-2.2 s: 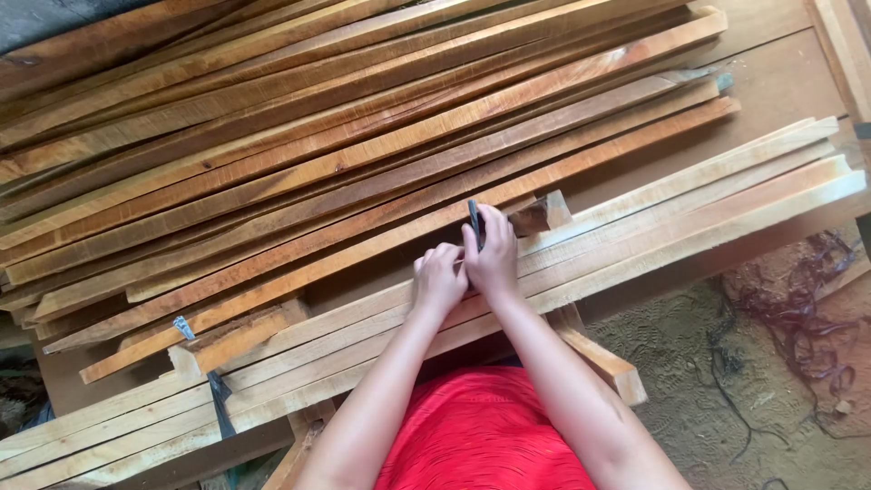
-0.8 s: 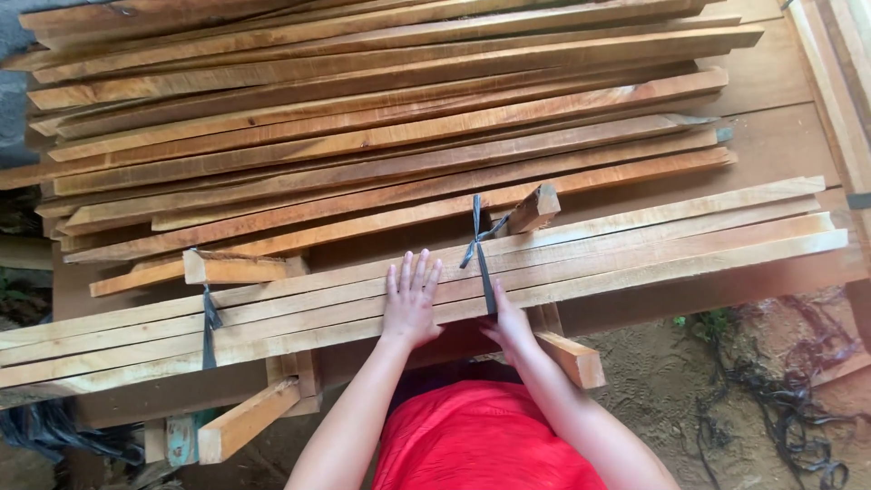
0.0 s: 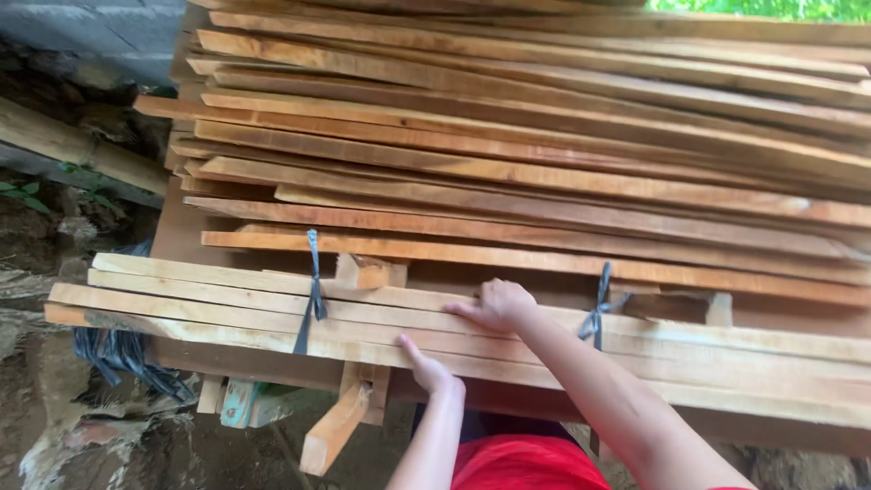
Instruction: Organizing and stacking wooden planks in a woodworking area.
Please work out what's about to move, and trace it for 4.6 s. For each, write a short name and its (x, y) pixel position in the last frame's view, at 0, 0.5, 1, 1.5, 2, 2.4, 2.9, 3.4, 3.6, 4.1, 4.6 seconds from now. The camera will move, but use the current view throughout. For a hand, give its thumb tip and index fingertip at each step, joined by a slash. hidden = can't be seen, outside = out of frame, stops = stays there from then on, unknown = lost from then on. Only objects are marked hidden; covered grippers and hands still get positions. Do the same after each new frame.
tied bundle of light wooden planks: (497, 340) (491, 329) (465, 324) (451, 326) (447, 319) (472, 322) (494, 327) (501, 348) (501, 368) (496, 395) (500, 402)
left hand: (400, 334)/(416, 337) (400, 318)/(410, 320) (395, 409)/(408, 413) (269, 306)/(298, 309) (275, 306)/(301, 306) (307, 325)/(314, 333) (505, 321)/(480, 268) (509, 342)/(475, 295) (496, 368)/(477, 314) (460, 403)/(465, 358) (498, 401)/(467, 350)
right hand: (450, 305)/(494, 305) (445, 308)/(476, 281) (395, 320)/(391, 312) (262, 282)/(316, 265) (265, 280)/(303, 255) (436, 311)/(436, 307) (505, 305)/(544, 312) (514, 332)/(557, 307) (516, 377)/(566, 339) (527, 438)/(556, 382) (532, 416)/(557, 390)

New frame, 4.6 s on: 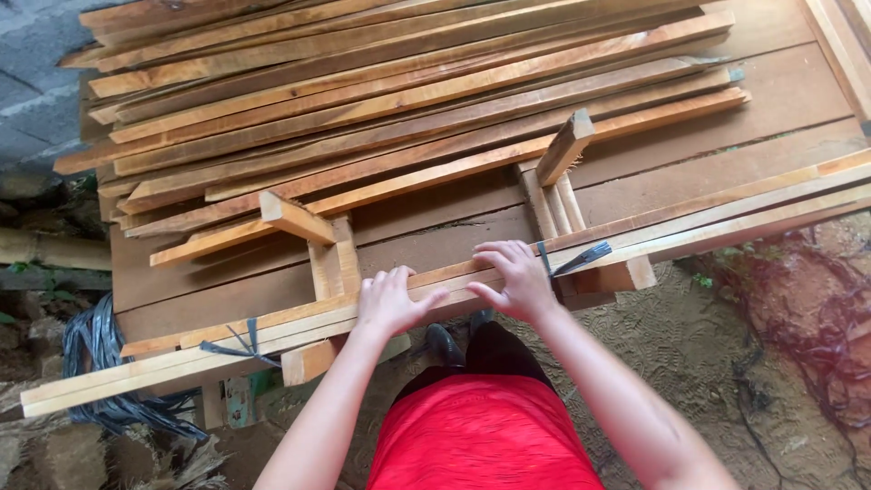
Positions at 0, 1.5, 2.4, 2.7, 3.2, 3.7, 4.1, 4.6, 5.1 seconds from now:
tied bundle of light wooden planks: (442, 294) (452, 277) (450, 303) (448, 304) (425, 308) (385, 307) (368, 306) (374, 311) (427, 320)
left hand: (444, 298)/(406, 272) (520, 237)/(506, 241) (488, 311)/(455, 271) (451, 307)/(447, 275) (318, 322)/(297, 306) (223, 359)/(251, 337) (246, 355)/(268, 337) (232, 356)/(263, 344) (382, 384)/(388, 382)
right hand: (466, 287)/(479, 258) (538, 276)/(530, 297) (444, 271)/(469, 285) (441, 275)/(458, 283) (377, 287)/(393, 283) (224, 343)/(257, 318) (209, 342)/(246, 321) (215, 326)/(245, 309) (420, 277)/(447, 286)

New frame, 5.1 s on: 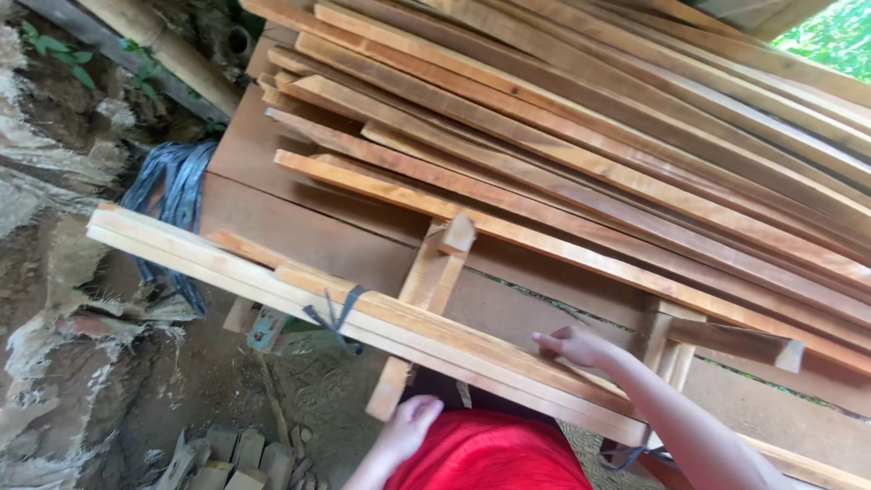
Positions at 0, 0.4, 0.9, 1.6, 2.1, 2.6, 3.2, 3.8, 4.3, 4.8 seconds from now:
tied bundle of light wooden planks: (510, 374) (512, 388) (521, 359) (520, 357) (551, 369) (556, 373) (569, 378) (569, 376) (566, 382) (522, 382)
left hand: (438, 406)/(437, 401) (505, 386)/(508, 391) (503, 362)/(497, 360) (494, 369)/(494, 355) (567, 428)/(561, 444) (695, 415)/(660, 366) (694, 394)/(637, 375) (702, 398)/(652, 357) (542, 421)/(575, 372) (532, 415)/(560, 389)
right hand: (534, 337)/(544, 355) (522, 360)/(531, 380) (538, 348)/(570, 350) (537, 344)/(552, 337) (603, 395)/(593, 389) (662, 420)/(618, 409) (702, 436)/(651, 409) (691, 432)/(643, 418) (632, 376)/(640, 362) (530, 352)/(538, 354)

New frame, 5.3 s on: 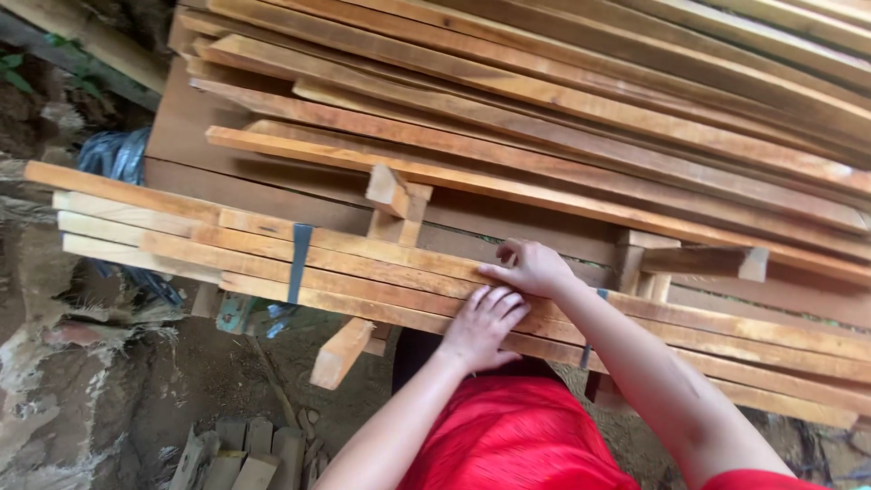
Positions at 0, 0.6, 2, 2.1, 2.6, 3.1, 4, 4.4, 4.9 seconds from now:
tied bundle of light wooden planks: (476, 302) (473, 285) (473, 292) (486, 292) (497, 301) (503, 298) (507, 329) (498, 328) (504, 313)
left hand: (518, 356)/(525, 303) (256, 268)/(241, 301) (299, 288)/(307, 288) (323, 303)/(316, 306) (509, 295)/(493, 259) (525, 294)/(497, 267) (500, 353)/(504, 301) (494, 347)/(504, 308) (549, 292)/(503, 294)
right hand: (480, 274)/(501, 262) (292, 254)/(322, 220) (392, 265)/(394, 244) (464, 274)/(469, 260) (535, 292)/(558, 280) (538, 290)/(548, 280) (532, 364)/(575, 319) (532, 370)/(568, 331) (591, 382)/(585, 375)

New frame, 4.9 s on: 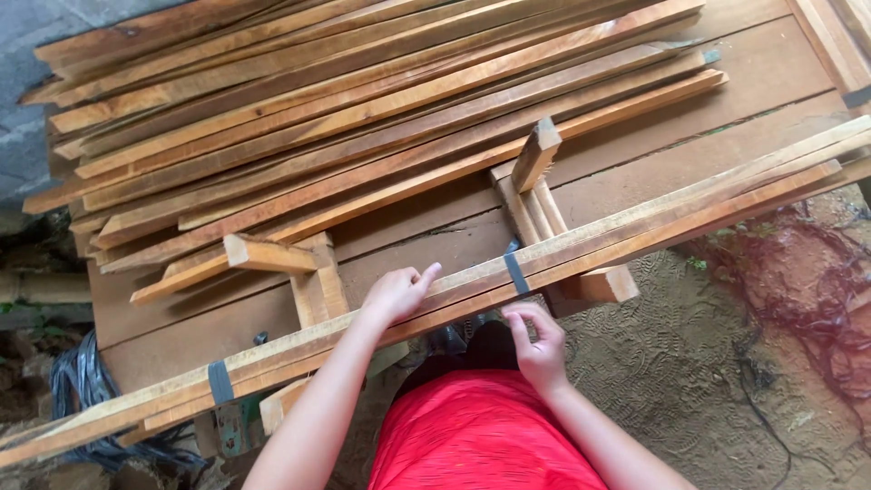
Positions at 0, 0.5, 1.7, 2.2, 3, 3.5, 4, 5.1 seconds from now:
tied bundle of light wooden planks: (422, 308) (412, 315) (433, 319) (428, 326) (387, 341) (364, 336) (370, 329) (396, 326)
left hand: (439, 269)/(419, 294) (545, 239)/(532, 248) (460, 328)/(441, 286) (459, 334)/(441, 292) (205, 435)/(190, 468) (268, 377)/(277, 369) (275, 382)/(300, 369) (369, 335)/(383, 349)
right hand: (512, 319)/(508, 316) (543, 255)/(524, 259) (439, 274)/(470, 282) (440, 296)/(439, 298) (242, 366)/(256, 353) (228, 367)/(254, 364) (237, 357)/(261, 346) (361, 302)/(406, 303)

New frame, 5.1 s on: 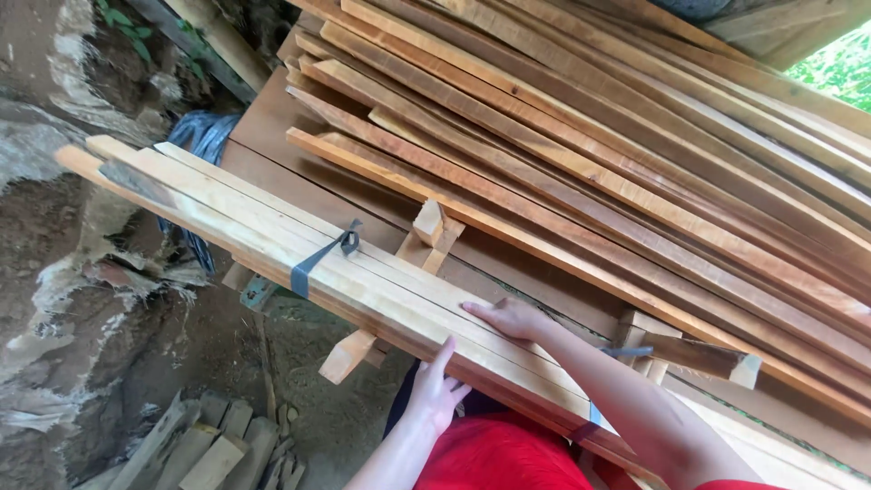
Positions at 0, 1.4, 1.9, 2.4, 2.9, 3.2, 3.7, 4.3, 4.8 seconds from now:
tied bundle of light wooden planks: (470, 347) (517, 366) (504, 361) (511, 365) (511, 364) (518, 361) (498, 355) (494, 360) (489, 362)
left hand: (452, 340)/(438, 347) (622, 376)/(608, 350) (644, 418)/(609, 367) (639, 409)/(601, 373) (637, 406)/(601, 375) (560, 418)/(585, 356) (518, 404)/(545, 364) (495, 402)/(530, 359) (522, 429)/(532, 381)
right hand: (466, 306)/(488, 331) (587, 445)/(559, 441) (606, 418)/(572, 407) (614, 413)/(583, 387) (614, 419)/(586, 397) (565, 419)/(542, 421) (546, 333)/(559, 352) (533, 340)/(555, 353) (515, 355)/(545, 352)

